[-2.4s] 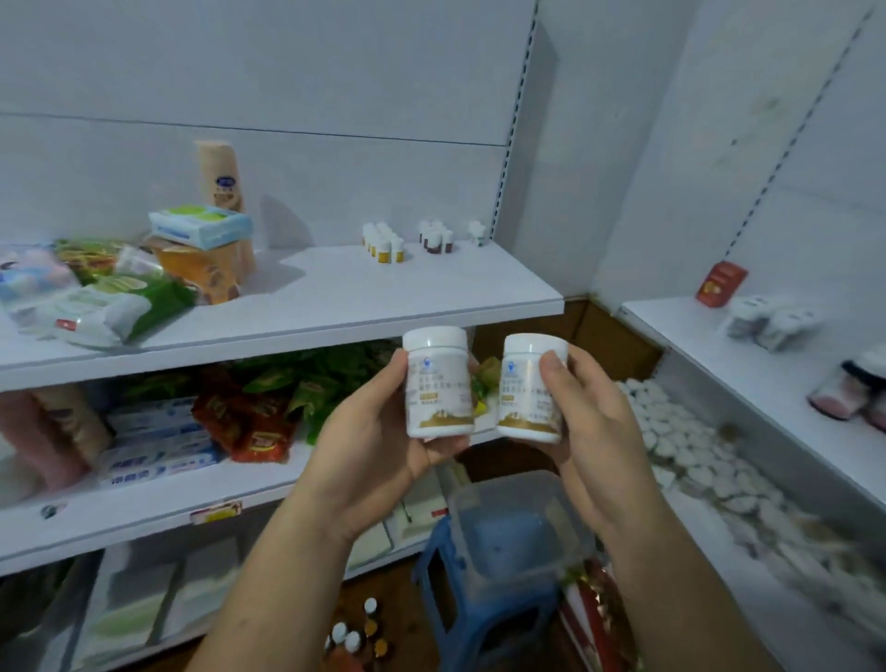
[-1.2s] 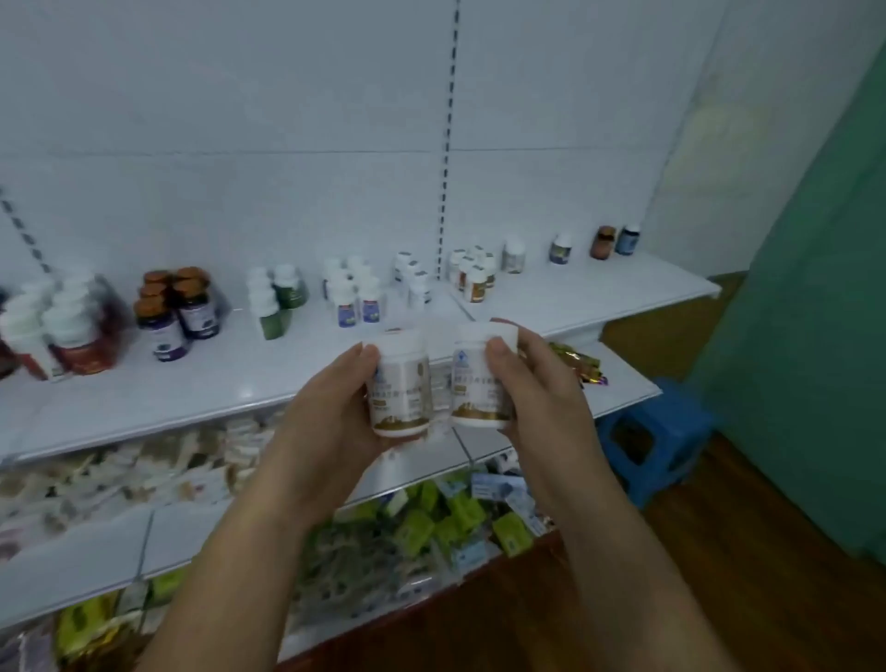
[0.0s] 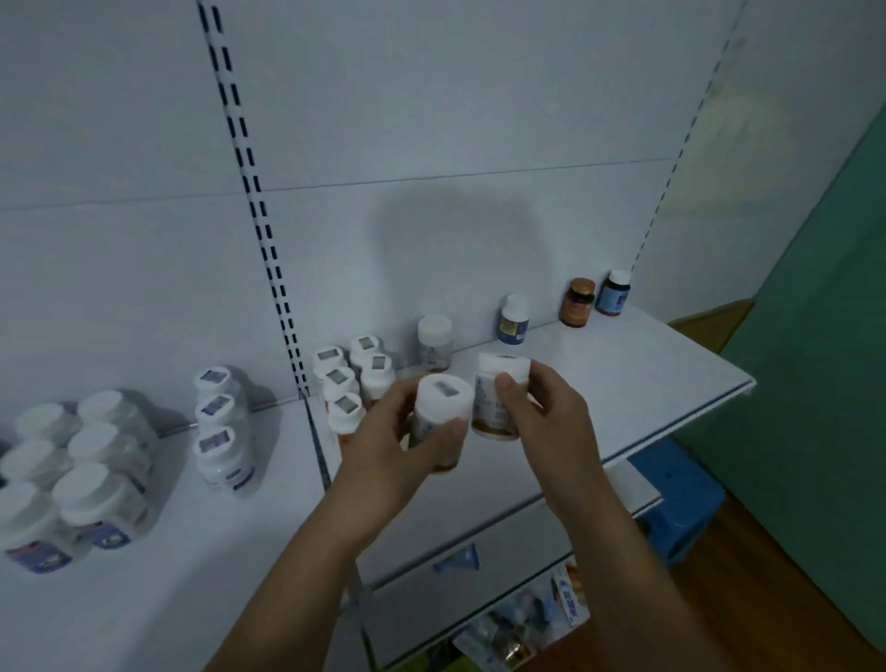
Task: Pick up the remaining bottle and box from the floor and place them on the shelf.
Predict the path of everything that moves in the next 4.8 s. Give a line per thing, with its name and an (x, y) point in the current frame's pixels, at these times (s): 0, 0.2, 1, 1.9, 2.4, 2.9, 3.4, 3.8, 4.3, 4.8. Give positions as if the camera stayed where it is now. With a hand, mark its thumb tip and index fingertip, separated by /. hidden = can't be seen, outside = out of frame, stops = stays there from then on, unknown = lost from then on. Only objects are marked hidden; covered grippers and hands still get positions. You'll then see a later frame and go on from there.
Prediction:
white jar with gold label: (440, 420) (453, 397) (472, 383) (466, 394) stops
white jar with gold label: (500, 395) (491, 366) (447, 355) stops
left hand: (457, 419)/(443, 381) (466, 397)/(448, 367) (481, 395)/(449, 349) (424, 322)/(358, 265) outside unknown
right hand: (505, 377)/(507, 358) (489, 353)/(491, 338) (473, 361)/(455, 347) (457, 323)/(441, 269) outside unknown

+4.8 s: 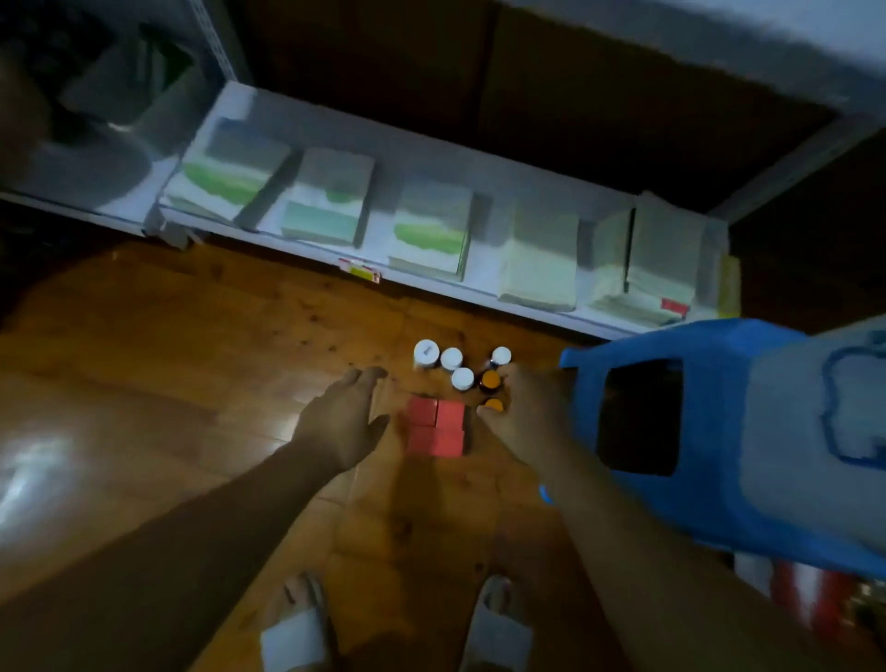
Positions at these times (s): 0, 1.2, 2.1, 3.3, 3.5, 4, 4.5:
white jar with gold label: (426, 356) (449, 124) hidden hidden hidden hidden hidden
white bottle with navy and yellow label: (451, 360) (564, 167) hidden hidden hidden hidden hidden
left hand: (393, 419)/(387, 372) (449, 127)/(459, 82) unknown
right hand: (473, 407)/(491, 374) (559, 195)/(593, 105) unknown

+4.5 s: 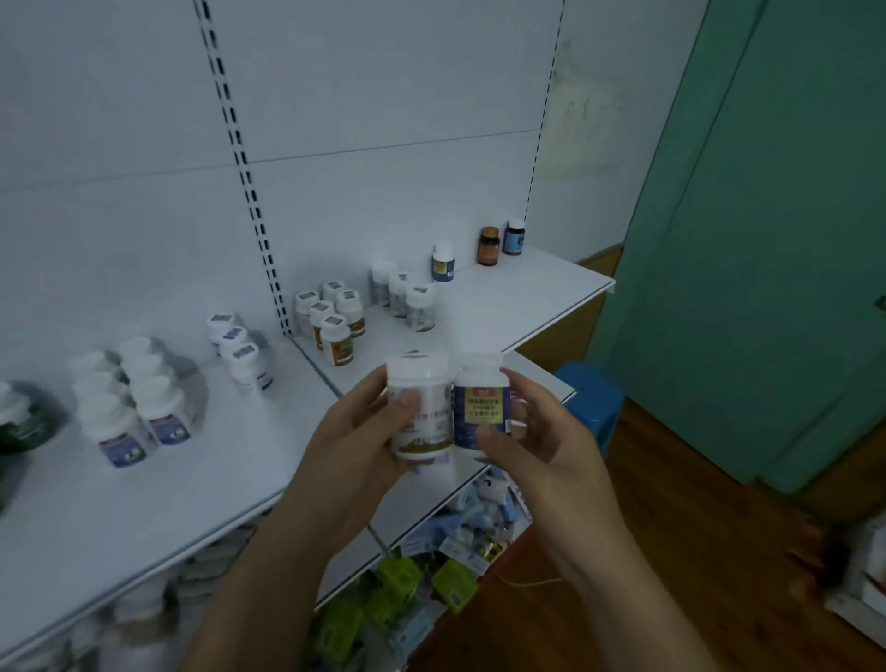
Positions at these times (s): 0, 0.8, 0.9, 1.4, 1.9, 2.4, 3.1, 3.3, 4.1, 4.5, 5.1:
white jar with gold label: (419, 406) (481, 292) (475, 271) (466, 223) (453, 205) (449, 221) (411, 268) (412, 265) (443, 247) (465, 234) hidden
white bottle with navy and yellow label: (480, 403) (503, 303) (493, 293) (458, 278) (451, 277) (452, 275) (452, 274) (452, 274) (452, 274) (452, 274) hidden
left hand: (419, 394)/(423, 368) (475, 303)/(458, 281) (472, 282)/(452, 262) (455, 247)/(441, 225) (437, 227)/(419, 204) (443, 244)/(425, 222) (438, 262)/(397, 238) (434, 266)/(392, 243) (419, 270)/(368, 254) (389, 377)/(300, 367) unknown
right hand: (481, 430)/(494, 371) (508, 316)/(507, 288) (497, 308)/(498, 281) (467, 286)/(461, 272) (463, 283)/(457, 274) (435, 254)/(427, 226) (403, 289)/(401, 280) (414, 291)/(401, 271) (436, 264)/(408, 228) (418, 359)/(348, 318) unknown

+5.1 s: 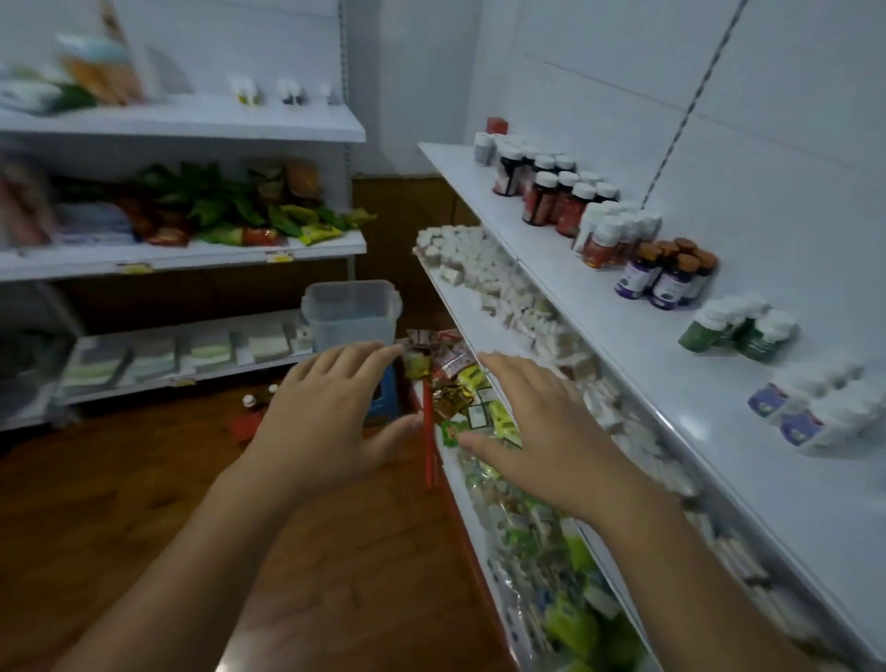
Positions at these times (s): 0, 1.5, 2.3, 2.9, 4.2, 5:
white bottle with navy and yellow label: hidden (240, 388) (240, 388) (230, 380) (173, 108) (374, 150)
dark bottle with light blue label and white cap: hidden (259, 374) (259, 374) (252, 369) (190, 104) (390, 160)
left hand: (428, 413)/(402, 337) (169, 282)/(154, 269) (244, 400)/(236, 391) (239, 387)/(234, 381) (175, 111)/(196, 107) (376, 144)/(402, 144)
right hand: (458, 426)/(479, 343) (201, 266)/(208, 253) (261, 382)/(267, 380) (254, 372)/(262, 371) (226, 117)/(216, 127) (410, 192)/(427, 175)

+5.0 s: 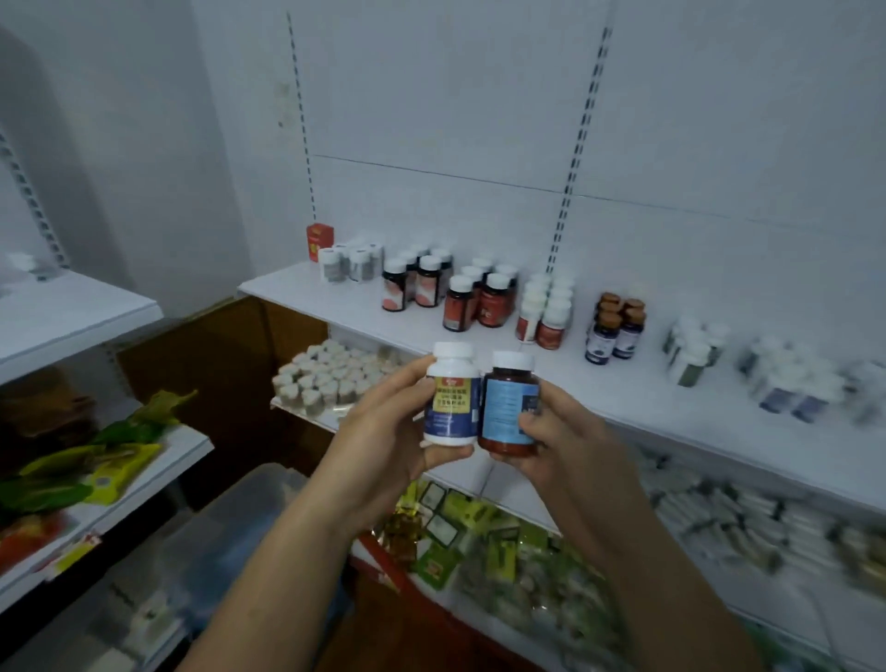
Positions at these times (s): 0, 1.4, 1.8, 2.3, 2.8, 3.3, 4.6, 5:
white bottle with navy and yellow label: (451, 395) outside outside outside outside outside outside outside
dark bottle with light blue label and white cap: (509, 405) outside outside outside outside outside outside outside
left hand: (435, 382)/(461, 360) outside outside outside outside outside outside outside
right hand: (517, 420)/(506, 382) outside outside outside outside outside outside outside

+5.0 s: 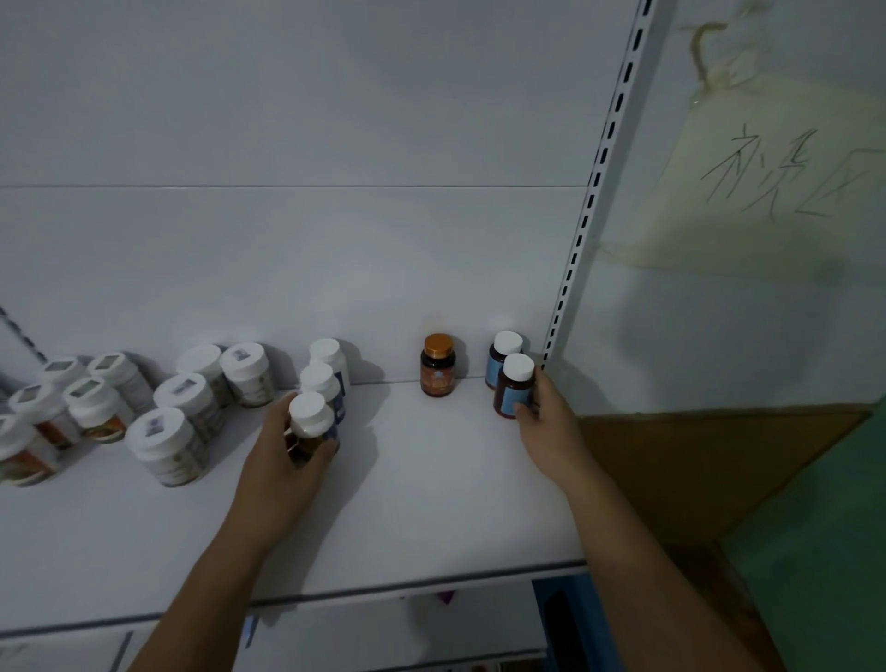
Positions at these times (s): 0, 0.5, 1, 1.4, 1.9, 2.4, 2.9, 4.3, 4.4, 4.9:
left hand: (333, 445)/(308, 396) (326, 437)/(294, 389) (101, 512)/(28, 441) outside unknown
right hand: (518, 410)/(519, 369) (521, 397)/(535, 357) (177, 481)/(193, 386) outside unknown

